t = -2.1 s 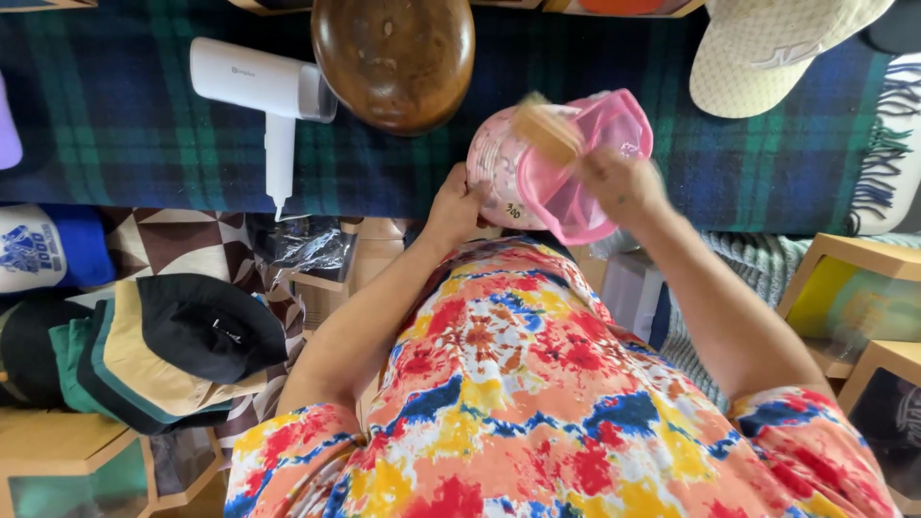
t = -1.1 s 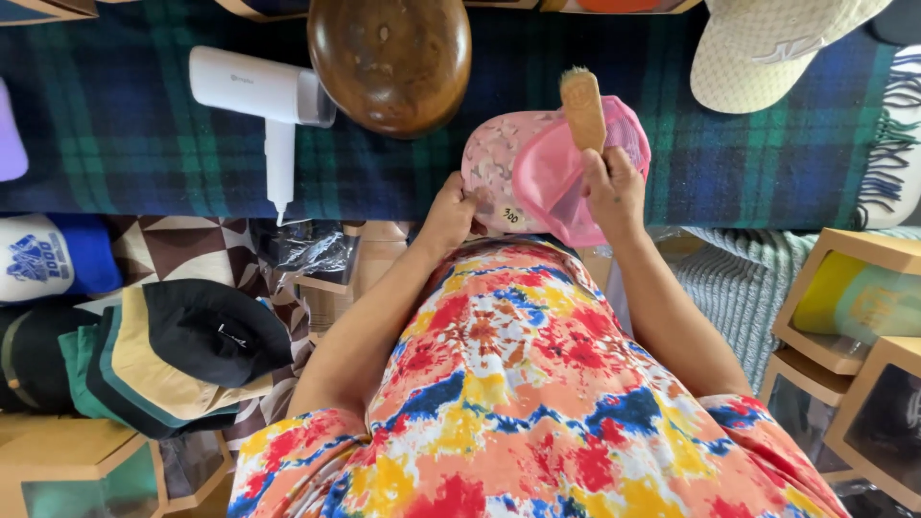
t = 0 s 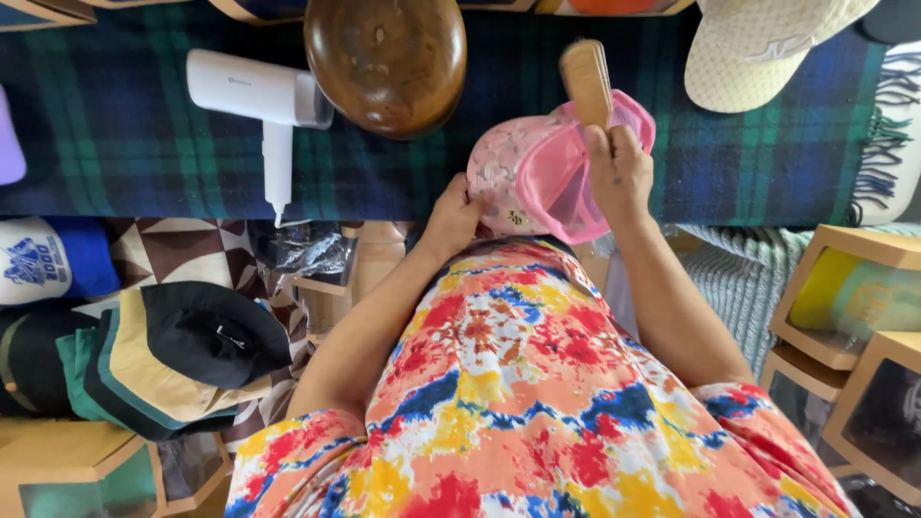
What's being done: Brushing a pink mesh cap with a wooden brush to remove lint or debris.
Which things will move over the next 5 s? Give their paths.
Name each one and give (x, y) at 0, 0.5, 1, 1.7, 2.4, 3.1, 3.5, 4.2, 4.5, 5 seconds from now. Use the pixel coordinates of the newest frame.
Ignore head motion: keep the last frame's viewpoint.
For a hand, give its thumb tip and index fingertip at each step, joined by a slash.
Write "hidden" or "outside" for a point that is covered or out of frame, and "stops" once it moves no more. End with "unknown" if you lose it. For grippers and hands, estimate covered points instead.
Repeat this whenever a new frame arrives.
pink mesh cap: (555, 170) (559, 156) (550, 164) (570, 157) (564, 152) (558, 157) (546, 171) (570, 157) (569, 154) (557, 162)
wooden brush: (589, 89) (512, 167) (564, 113) (492, 156) (493, 172) (524, 154) (549, 137) (515, 139) (513, 156) (553, 118)
left hand: (487, 190)/(486, 188) (483, 183)/(483, 182) (472, 184)/(475, 179) (490, 188)/(484, 188) (484, 189)/(484, 186) (484, 188)/(481, 184) (475, 186)/(473, 181) (496, 197)/(493, 194) (491, 201)/(489, 199) (501, 164)/(506, 158)
right hand: (588, 131)/(601, 142) (534, 193)/(550, 189) (570, 152)/(587, 155) (521, 187)/(547, 191) (519, 195)/(545, 193) (545, 190)/(562, 182) (562, 164)/(581, 170) (537, 175)/(557, 182) (541, 199)/(558, 181) (569, 150)/(590, 158)

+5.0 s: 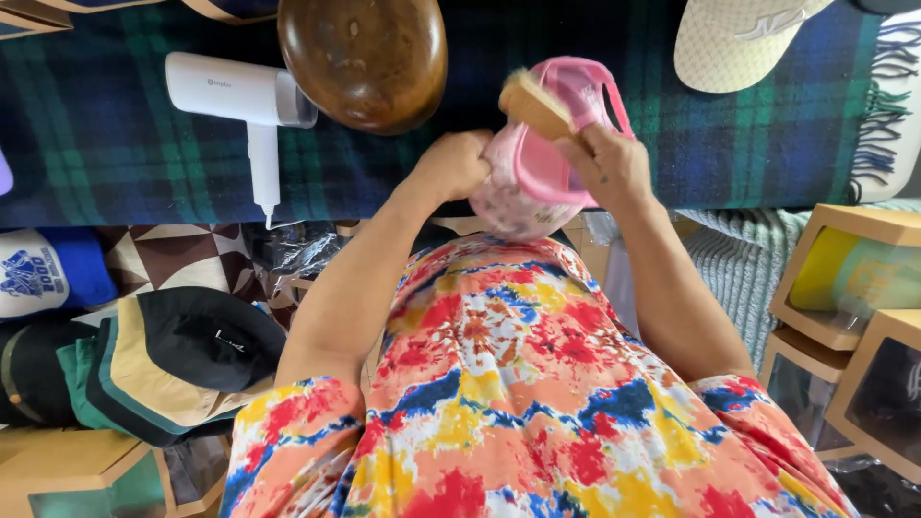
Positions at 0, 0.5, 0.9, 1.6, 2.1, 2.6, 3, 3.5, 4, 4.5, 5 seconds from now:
pink mesh cap: (547, 155) (545, 110) (546, 110) (534, 108) (542, 107) (531, 101) (540, 122) (538, 104) (528, 108) (547, 126) (545, 133)
wooden brush: (540, 111) (617, 145) (600, 161) (633, 161) (554, 200) (561, 183) (612, 145) (567, 175) (594, 178) (508, 152) (557, 149)
left hand: (490, 161)/(495, 153) (529, 193)/(516, 189) (536, 178)/(524, 192) (504, 166)/(495, 179) (511, 170)/(500, 186) (502, 169)/(494, 185) (511, 182)/(501, 191) (518, 160)/(506, 189) (505, 171)/(496, 194) (516, 187)/(504, 184) (501, 186)/(494, 183)
right hand: (557, 143)/(580, 150) (618, 174)/(625, 195) (597, 195)/(608, 214) (631, 188)/(638, 209) (566, 221)/(588, 228) (575, 209)/(600, 220) (611, 175)/(630, 197) (579, 203)/(599, 217) (600, 205)/(616, 220) (530, 189)/(530, 164) (573, 188)/(571, 160)

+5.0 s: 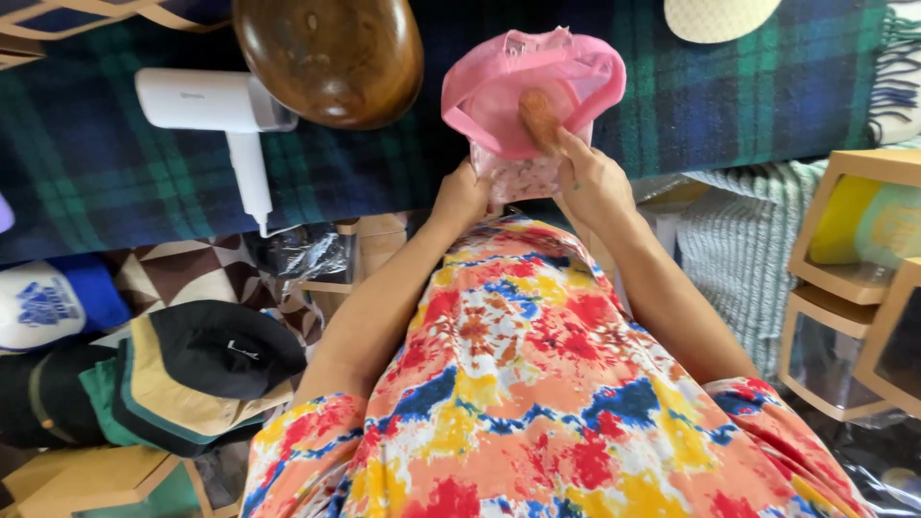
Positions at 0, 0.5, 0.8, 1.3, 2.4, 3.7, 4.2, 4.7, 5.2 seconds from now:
pink mesh cap: (530, 107) (544, 94) (537, 114) (536, 106) (536, 96) (518, 103) (509, 91) (529, 106) (525, 118)
wooden brush: (543, 122) (512, 120) (545, 116) (492, 133) (501, 128) (548, 126) (521, 98) (497, 128) (541, 91)
left hand: (489, 167)/(482, 164) (484, 172)/(479, 150) (480, 174)/(475, 158) (487, 181)/(480, 160) (482, 158)/(477, 151) (473, 155)/(466, 150) (474, 158)/(469, 154) (472, 164)/(479, 155) (473, 167)/(469, 162)
right hand: (562, 162)/(558, 132) (538, 159)/(534, 127) (556, 144)/(557, 117) (517, 161)/(512, 146) (525, 172)/(517, 136) (569, 170)/(563, 142) (540, 146)/(544, 116) (524, 171)/(508, 140) (566, 121)/(561, 108)

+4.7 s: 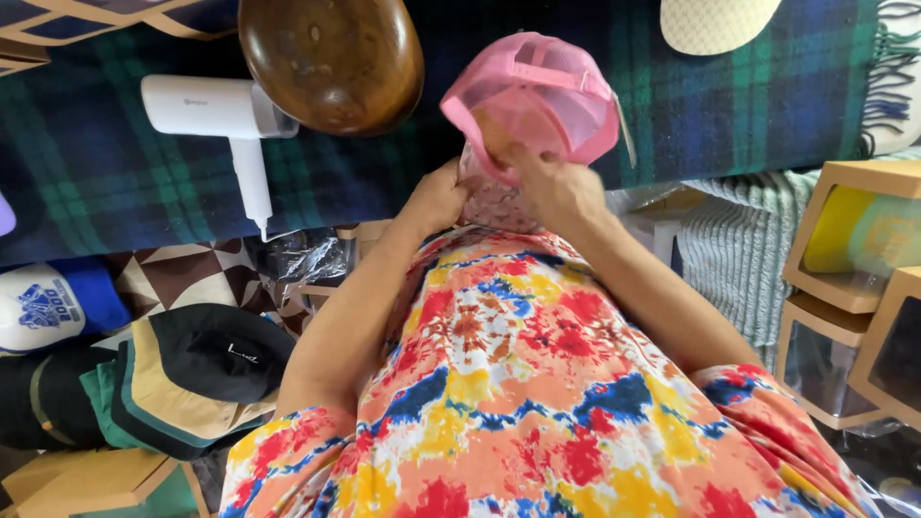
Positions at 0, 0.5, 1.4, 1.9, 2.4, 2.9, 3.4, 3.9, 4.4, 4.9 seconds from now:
pink mesh cap: (530, 118) (526, 129) (530, 121) (524, 132) (521, 109) (524, 112) (500, 114) (516, 120) (502, 110) (499, 113)
wooden brush: (498, 140) (541, 103) (521, 131) (556, 102) (557, 96) (505, 157) (530, 123) (552, 119) (505, 160) (575, 137)
left hand: (473, 175)/(481, 166) (474, 177)/(470, 172) (466, 162)/(458, 161) (478, 121)/(476, 122) (463, 156)/(454, 143) (454, 152)/(449, 143) (434, 158)/(419, 147) (453, 154)/(446, 156) (435, 154)/(428, 153) (435, 155)/(428, 155)
right hand: (525, 182)/(509, 152) (566, 133)/(561, 119) (555, 177)/(562, 164) (566, 135)/(577, 128) (563, 133)/(576, 126) (516, 187)/(533, 176) (540, 155)/(553, 152) (553, 156)/(570, 165) (524, 193)/(539, 197) (584, 176)/(606, 178)

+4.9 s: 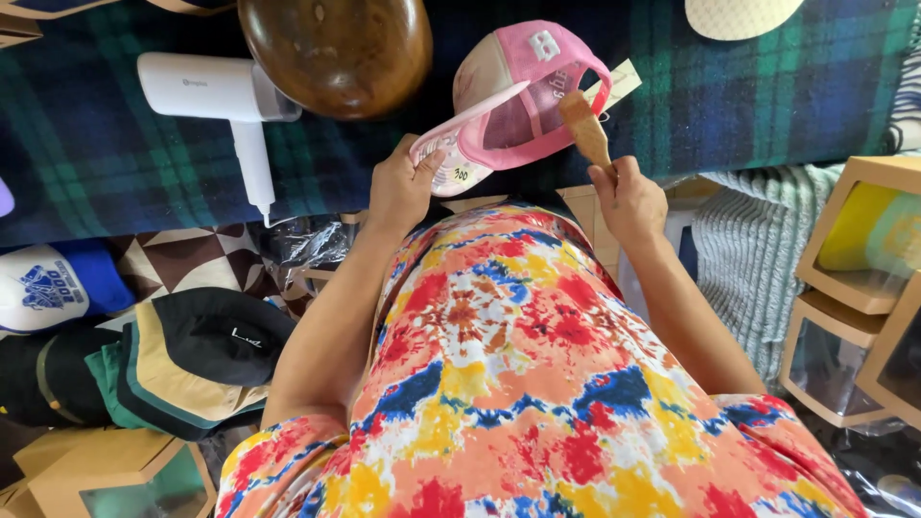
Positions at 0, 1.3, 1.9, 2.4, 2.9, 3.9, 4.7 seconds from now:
pink mesh cap: (509, 104) (499, 101) (501, 99) (501, 101) (514, 110) (511, 113) (539, 113)
wooden brush: (586, 129) (514, 168) (534, 128) (505, 132) (573, 98) (589, 133) (601, 120)
left hand: (441, 147)/(434, 147) (425, 143)/(416, 138) (433, 142)/(422, 134) (436, 146)/(423, 137) (444, 148)/(433, 145) (440, 153)/(428, 149) (466, 135)/(454, 122)
right hand: (594, 170)/(616, 172) (546, 201)/(566, 188) (545, 172)/(570, 173) (533, 175)/(543, 175) (574, 140)/(599, 148) (589, 175)/(608, 181) (606, 165)/(618, 179)

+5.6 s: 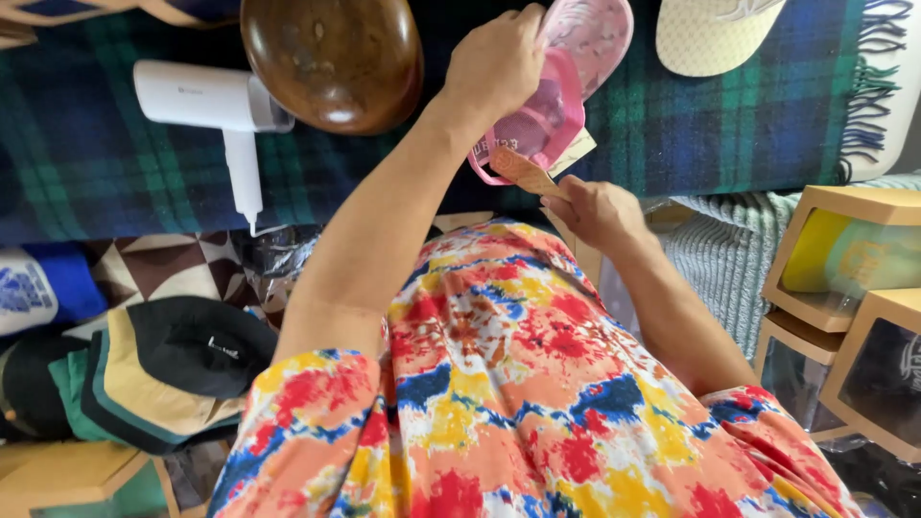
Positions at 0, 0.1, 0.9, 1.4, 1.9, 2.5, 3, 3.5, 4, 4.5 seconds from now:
wooden brush: (525, 173) (528, 156) (521, 129) (575, 105) (508, 177) (501, 163) (529, 147) (537, 151) (518, 158) (502, 157)
left hand: (541, 39)/(535, 37) (546, 54)/(543, 49) (521, 65)/(516, 60) (526, 74)/(540, 48) (526, 76)/(536, 56) (520, 74)/(529, 68) (525, 79)/(535, 64) (529, 75)/(554, 37) (528, 86)/(551, 48) (521, 80)/(538, 55)
right hand: (547, 202)/(576, 201) (567, 192)/(575, 179) (528, 151)/(542, 159) (585, 144)/(603, 156) (536, 203)/(556, 200) (528, 190)/(523, 176) (549, 178)/(557, 160) (551, 186)/(573, 193) (538, 182)/(552, 181) (524, 183)/(538, 172)

